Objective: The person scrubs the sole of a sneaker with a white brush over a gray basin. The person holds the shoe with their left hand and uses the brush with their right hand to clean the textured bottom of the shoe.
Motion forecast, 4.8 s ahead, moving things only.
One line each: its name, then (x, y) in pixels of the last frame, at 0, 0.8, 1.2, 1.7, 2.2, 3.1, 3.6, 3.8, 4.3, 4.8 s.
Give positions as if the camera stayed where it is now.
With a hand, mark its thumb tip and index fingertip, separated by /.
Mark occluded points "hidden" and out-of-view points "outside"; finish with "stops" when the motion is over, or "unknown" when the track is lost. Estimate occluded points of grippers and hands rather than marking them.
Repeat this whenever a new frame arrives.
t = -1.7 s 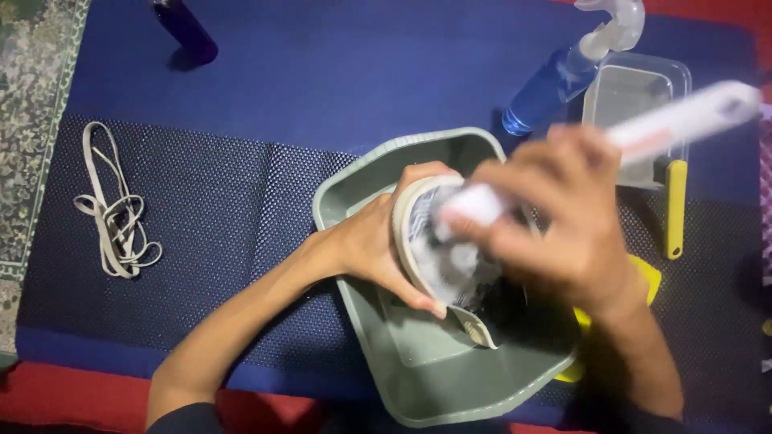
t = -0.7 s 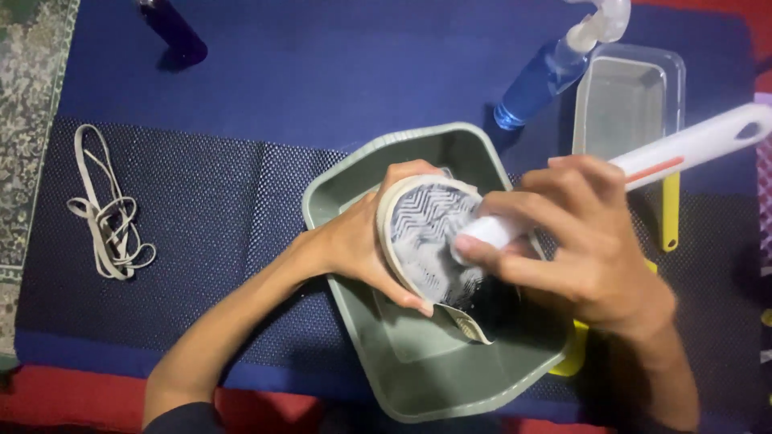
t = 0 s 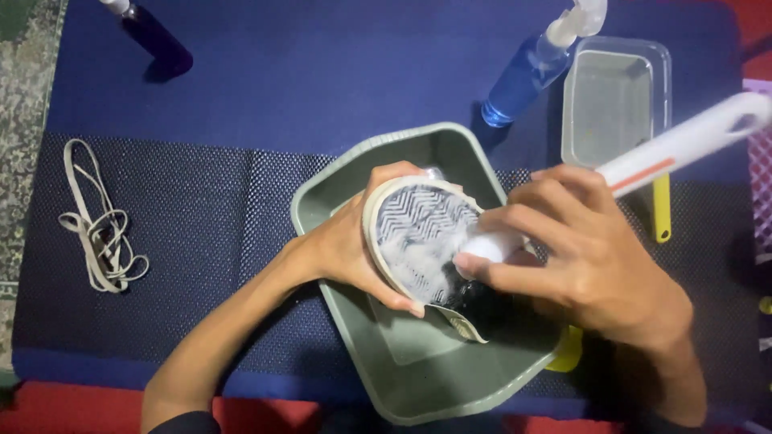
white long-handled scrub brush: (610, 180) (646, 165) (618, 189) (639, 182) (646, 184) (634, 207) (627, 206) (621, 209) (628, 197) (621, 204)
right hand: (491, 252)/(461, 259) (553, 234)/(500, 243) (520, 276)/(479, 281) (529, 258)/(500, 270) (536, 248)/(505, 258) (518, 278)/(486, 279) (529, 280)/(487, 268) (515, 272)/(478, 277) (525, 245)/(481, 257) (513, 255)/(472, 263)

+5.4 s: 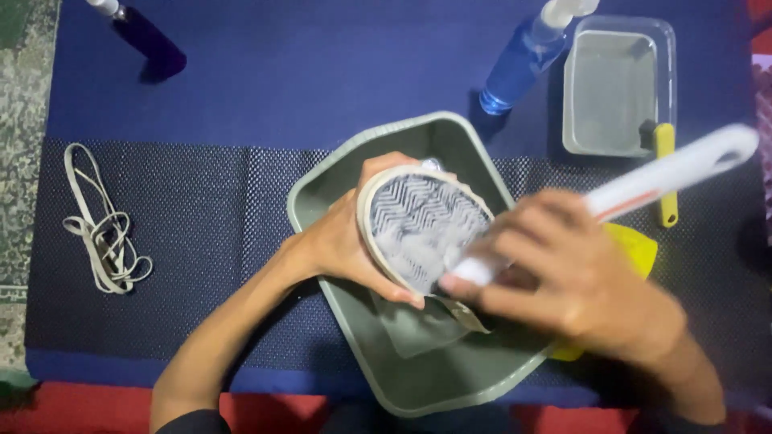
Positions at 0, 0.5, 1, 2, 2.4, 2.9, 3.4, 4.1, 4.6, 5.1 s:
green sneaker with black patterned sole: (432, 244) (435, 242) (434, 240) (436, 238) (435, 239) (436, 236) (418, 209) (413, 206) (413, 213) (416, 218)
white long-handled scrub brush: (601, 203) (593, 191) (599, 191) (628, 179) (612, 199) (634, 187) (623, 170) (602, 162) (617, 154) (624, 149)
left hand: (409, 307)/(417, 167) (412, 304)/(415, 162) (412, 304)/(414, 162) (413, 299)/(415, 159) (414, 305)/(419, 166) (414, 300)/(415, 159) (406, 267)/(379, 128) (392, 259)/(385, 126) (395, 264)/(391, 133) (398, 270)/(396, 138)
right hand: (466, 274)/(447, 276) (467, 275)/(446, 277) (469, 268)/(454, 269) (499, 256)/(470, 245) (495, 280)/(462, 273) (512, 255)/(477, 252) (497, 230)/(470, 228) (507, 209)/(466, 221) (514, 204)/(490, 203) (523, 195)/(489, 192)

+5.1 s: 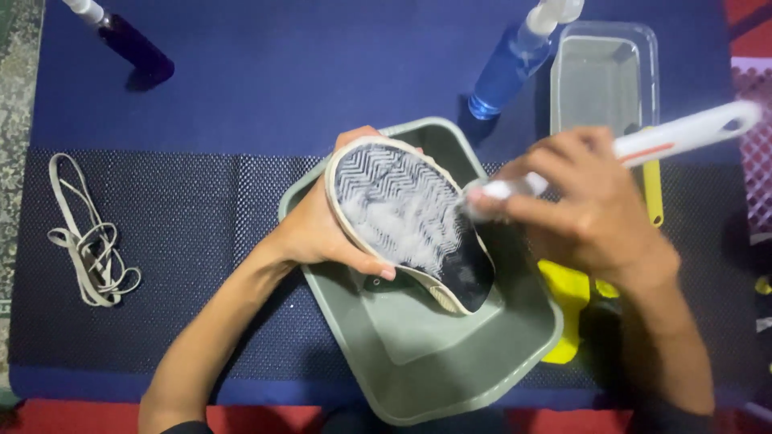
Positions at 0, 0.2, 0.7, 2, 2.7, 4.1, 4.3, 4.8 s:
white long-handled scrub brush: (614, 153) (613, 152) (607, 155) (595, 161) (619, 158) (591, 171) (576, 180) (567, 181)
right hand: (516, 199)/(482, 196) (514, 192)/(478, 190) (465, 203)/(468, 195) (481, 221)/(451, 227) (516, 224)/(476, 219) (489, 223)/(455, 231) (481, 232)/(448, 241) (464, 229)/(444, 243)

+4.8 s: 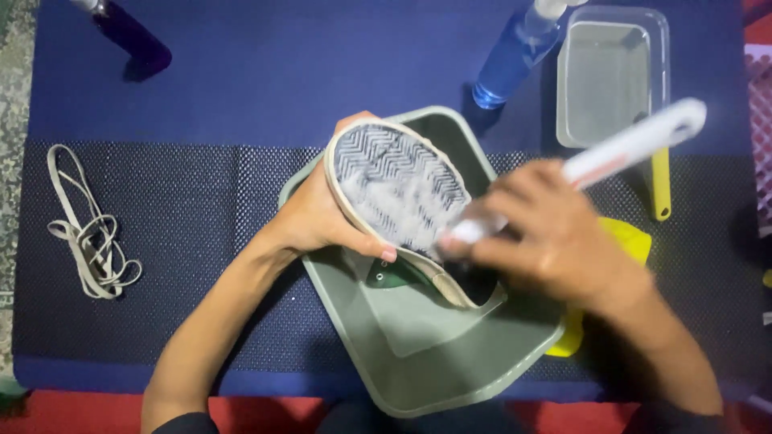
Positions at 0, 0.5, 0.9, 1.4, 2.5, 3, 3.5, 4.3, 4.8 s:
white long-handled scrub brush: (574, 172) (563, 195) (598, 171) (583, 171) (603, 135) (575, 145) (592, 194) (620, 168) (606, 177)
left hand: (391, 255)/(380, 123) (391, 266)/(389, 131) (391, 261)/(384, 123) (390, 262)/(386, 128) (394, 270)/(394, 134) (393, 276)/(393, 138) (391, 279)/(402, 143) (391, 264)/(388, 125) (386, 257)/(382, 125)
right hand: (467, 222)/(446, 237) (451, 252)/(426, 256) (457, 215)/(449, 216) (448, 218)/(445, 212) (498, 156)/(476, 154) (471, 185)/(443, 179) (477, 249)/(446, 239) (538, 206)/(481, 215) (495, 216)/(470, 224)

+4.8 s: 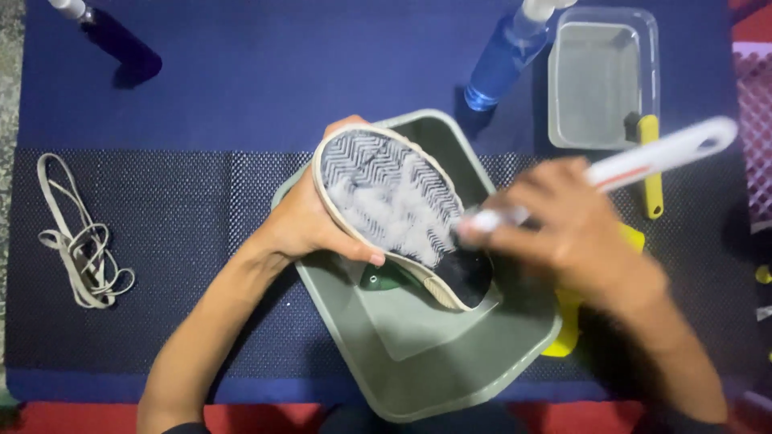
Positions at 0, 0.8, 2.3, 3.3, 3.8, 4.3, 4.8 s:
white long-handled scrub brush: (597, 177) (585, 185) (599, 183) (567, 206) (580, 198) (599, 190) (574, 203)
right hand: (489, 218)/(463, 226) (479, 242)/(454, 244) (489, 226)/(462, 233) (462, 262)/(440, 262) (480, 250)/(445, 253) (500, 223)/(457, 234) (455, 244)/(439, 246)

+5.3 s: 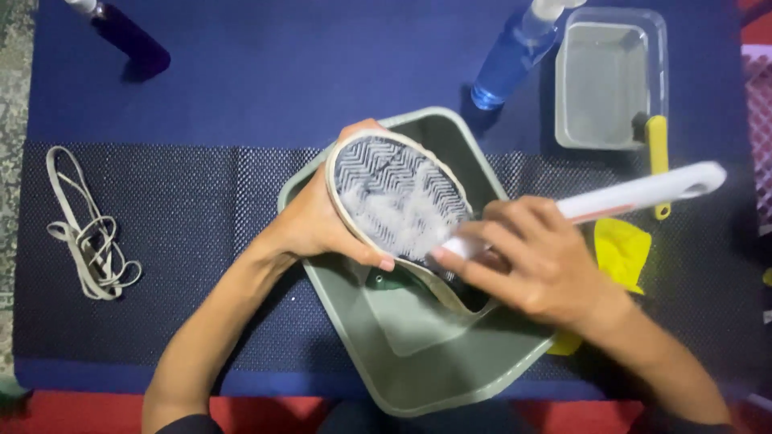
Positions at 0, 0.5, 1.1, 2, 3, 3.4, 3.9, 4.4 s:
white long-handled scrub brush: (579, 209) (595, 191) (597, 185) (612, 176) (587, 199) (658, 151) (650, 148) (606, 107)
left hand: (391, 264)/(388, 137) (389, 267)/(388, 134) (387, 266)/(382, 134) (392, 264)/(389, 132) (387, 253)/(378, 125) (389, 250)/(375, 120) (389, 256)/(377, 124) (395, 272)/(385, 134)
right hand: (463, 247)/(436, 248) (469, 241)/(451, 234) (475, 227)/(459, 229) (502, 205)/(478, 224) (476, 240)/(451, 239) (574, 166)/(518, 164) (645, 97)/(623, 89) (488, 155)/(468, 159)

